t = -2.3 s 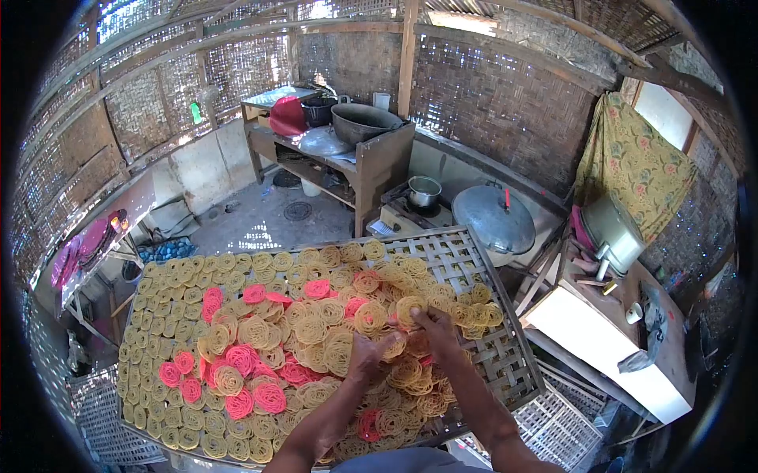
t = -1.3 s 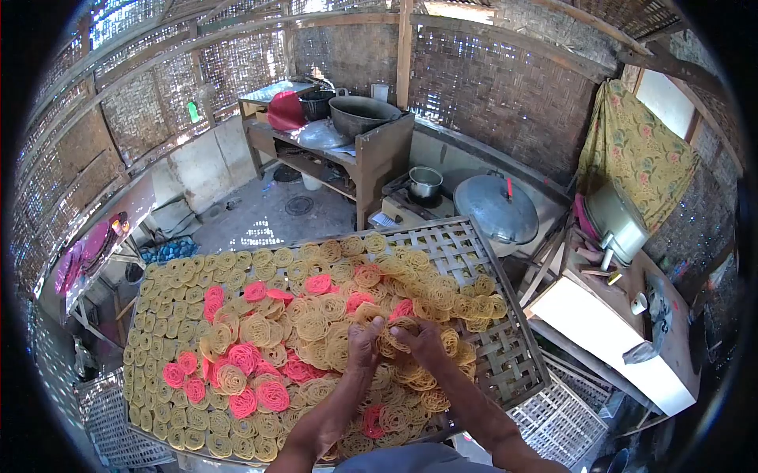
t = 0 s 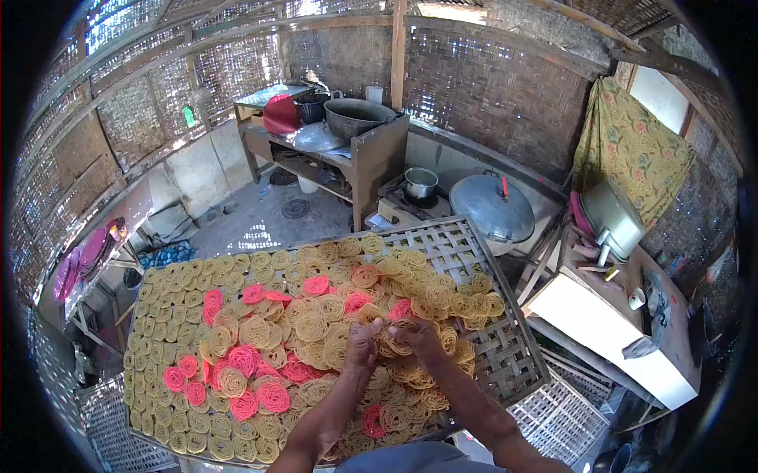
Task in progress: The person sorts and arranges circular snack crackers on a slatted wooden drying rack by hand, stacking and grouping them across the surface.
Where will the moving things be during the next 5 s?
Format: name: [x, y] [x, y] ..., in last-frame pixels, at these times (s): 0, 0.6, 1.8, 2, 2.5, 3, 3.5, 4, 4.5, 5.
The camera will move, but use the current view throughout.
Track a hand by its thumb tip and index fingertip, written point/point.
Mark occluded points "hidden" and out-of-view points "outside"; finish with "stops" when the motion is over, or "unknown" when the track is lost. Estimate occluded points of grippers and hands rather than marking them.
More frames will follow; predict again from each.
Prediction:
clump of yellow spiral crackers: [415, 276] [415, 276] [413, 273] [411, 273] [409, 274] [406, 277] [407, 281] [395, 326] stops
left hand: [378, 321]/[378, 314] [387, 317]/[389, 314] [415, 341]/[390, 301] [413, 341]/[391, 303] [415, 339]/[382, 298] [418, 343]/[376, 295] [435, 337]/[382, 280] [378, 332]/[367, 304] [377, 341]/[363, 308] [388, 329]/[380, 327]
right hand: [392, 329]/[390, 326] [392, 338]/[394, 326] [415, 288]/[441, 271] [416, 284]/[440, 268] [412, 280]/[415, 273] [408, 297]/[404, 291] [407, 303]/[405, 280] [409, 357]/[389, 336] [412, 317]/[418, 299] [406, 325]/[413, 316]

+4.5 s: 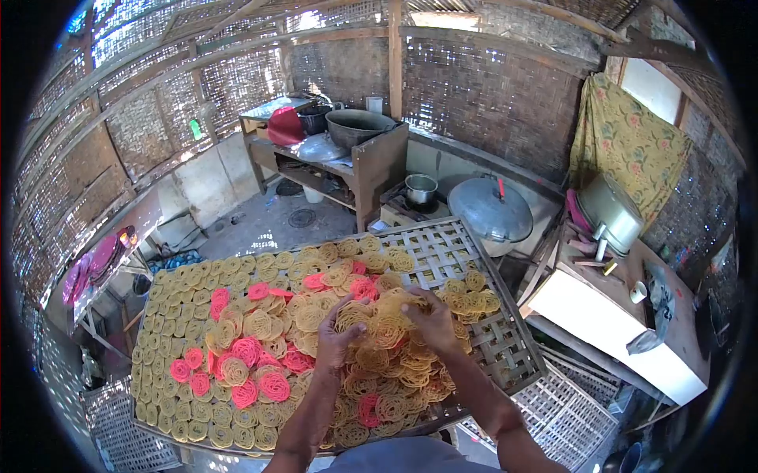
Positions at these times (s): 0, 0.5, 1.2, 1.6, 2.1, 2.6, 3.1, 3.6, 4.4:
clump of yellow spiral crackers: [381, 315] [387, 313] [384, 306] [387, 305] [409, 315] [402, 316] [401, 325] hidden hidden
cluster of yellow spiral crackers: [474, 300] [474, 300] [474, 300] [474, 300] [474, 300] [474, 300] [474, 300] [467, 295] [452, 308]
left hand: [367, 327]/[356, 297] [379, 317]/[372, 317] [364, 301]/[360, 300] [373, 307]/[366, 298] [403, 339]/[393, 332] [400, 331]/[393, 323] [395, 335]/[394, 328] [398, 369]/[370, 317] [391, 348]/[391, 321]
right hand: [402, 307]/[409, 291] [397, 314]/[403, 306] [393, 314]/[399, 309] [405, 302]/[398, 303] [406, 306]/[411, 303] [404, 302]/[410, 301] [407, 303]/[407, 299] [454, 293]/[477, 275] [440, 302]/[452, 291]

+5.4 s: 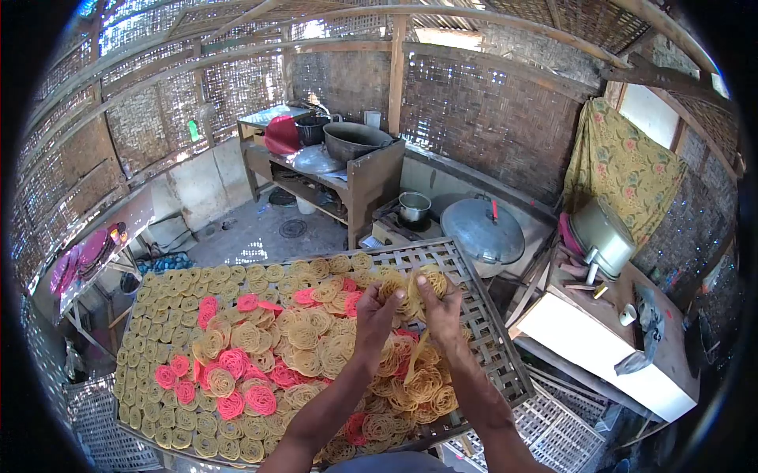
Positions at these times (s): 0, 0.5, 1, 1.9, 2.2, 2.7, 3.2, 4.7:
cluster of yellow spiral crackers: [415, 287] [433, 282] [430, 318] [432, 312] [432, 312] [432, 312] hidden hidden
bunch of yellow and pink spiral crackers: [397, 349] [391, 343] [374, 347] [384, 351] [389, 350] [390, 362] [411, 333] [387, 333]
left hand: [400, 290]/[397, 280] [399, 339]/[380, 308] [364, 356]/[365, 348] [390, 358]/[380, 346] [385, 361]/[371, 347] [376, 376]/[357, 325] [397, 318]/[394, 307] [350, 424]/[306, 391]
right hand: [420, 278]/[416, 277] [423, 275]/[421, 273] [420, 311]/[423, 304] [401, 334]/[401, 329] [406, 331]/[408, 328] [395, 413]/[420, 359] [439, 338]/[444, 316] [397, 355]/[401, 334]

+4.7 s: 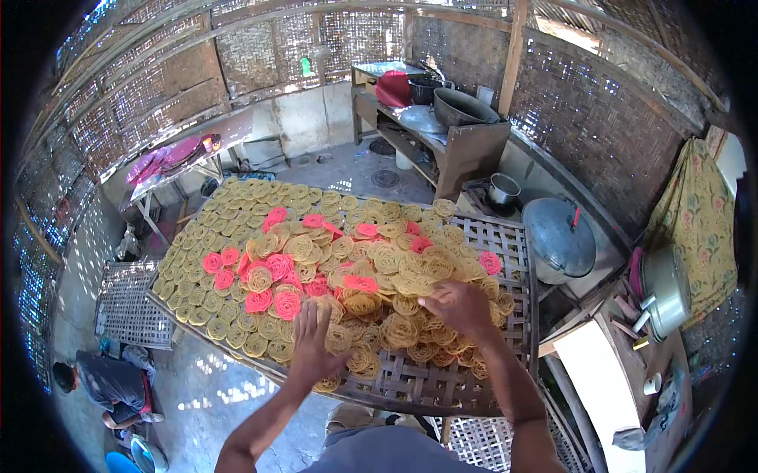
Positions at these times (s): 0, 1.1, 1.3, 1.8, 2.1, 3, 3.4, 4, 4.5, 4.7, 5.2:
bunch of yellow and pink spiral crackers: [420, 278] [386, 275] [384, 272] [383, 276] [386, 276] [375, 274] [419, 267] [410, 267] [409, 264] [434, 271] [435, 285]
left hand: [352, 354]/[327, 305] [373, 366]/[357, 318] [381, 356]/[357, 303] [379, 339]/[330, 298] [397, 316]/[343, 282] [391, 294]/[355, 261] [402, 284]/[392, 243] [402, 268]/[395, 243] [395, 258]/[393, 251] [381, 251]/[379, 247] [415, 310]/[419, 268]
right hand: [422, 303]/[436, 287] [400, 236]/[411, 229] [398, 242]/[406, 237] [400, 247]/[421, 229] [394, 253]/[406, 238] [384, 264]/[387, 268] [440, 260]/[441, 249] [418, 299]/[429, 275] [414, 273]/[427, 270] [437, 273]/[449, 270] [457, 262]/[472, 254]

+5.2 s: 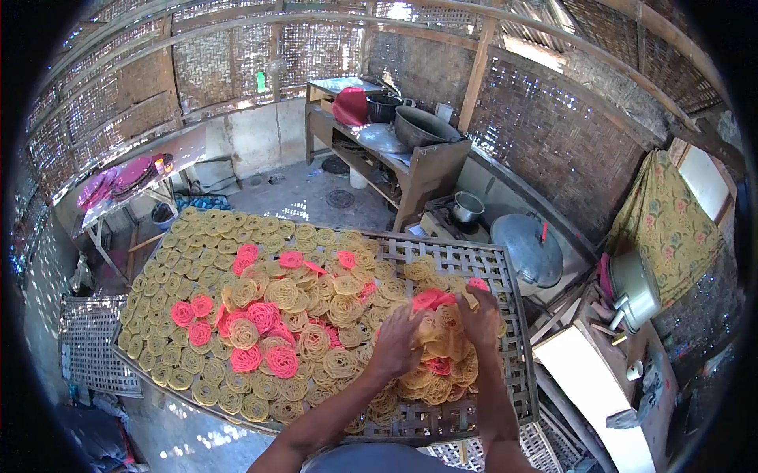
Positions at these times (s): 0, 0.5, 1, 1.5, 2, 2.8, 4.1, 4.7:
bunch of yellow and pink spiral crackers: [438, 322] [420, 322] [420, 321] [426, 296] [435, 329] [390, 326] hidden hidden
left hand: [423, 349]/[423, 309] [427, 397]/[418, 337] [411, 358]/[399, 314] [410, 308]/[403, 277] [422, 356]/[408, 295] [357, 386]/[345, 320] [266, 389]/[263, 376] [262, 353]/[214, 333]
right hand: [460, 298]/[471, 287] [403, 286]/[420, 265] [405, 300]/[423, 284] [445, 277]/[446, 272] [441, 379]/[476, 332] [409, 388]/[425, 337] [281, 374]/[267, 358] [294, 312]/[303, 269]

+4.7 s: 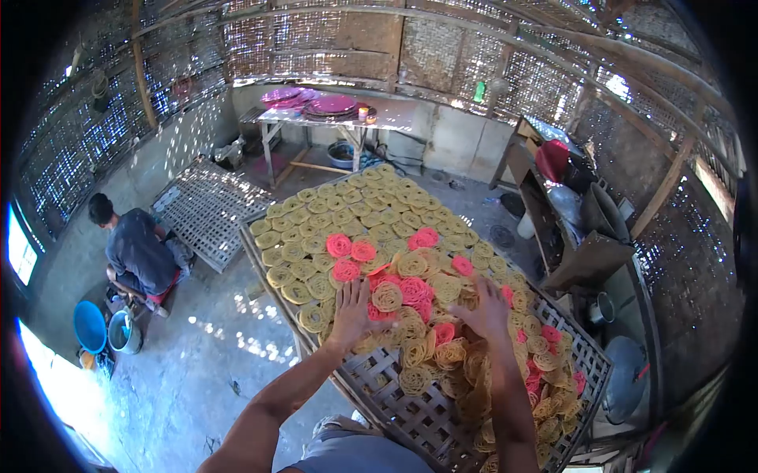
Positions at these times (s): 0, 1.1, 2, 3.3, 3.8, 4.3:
bunch of pink and yellow spiral crackers: [409, 302] [510, 369] [491, 379] stops
handful of yellow spiral crackers: hidden hidden [478, 301] [472, 306] [462, 314] [450, 318]
left hand: [393, 323]/[364, 280] [504, 386]/[511, 353] [495, 355]/[492, 323] [453, 333]/[440, 300] [436, 306]/[443, 307] [444, 314]/[445, 312]
right hand: [446, 310]/[475, 280] [544, 358]/[561, 325] [496, 336]/[503, 325] [488, 314]/[490, 305] [491, 315]/[488, 309] [461, 327]/[464, 319]

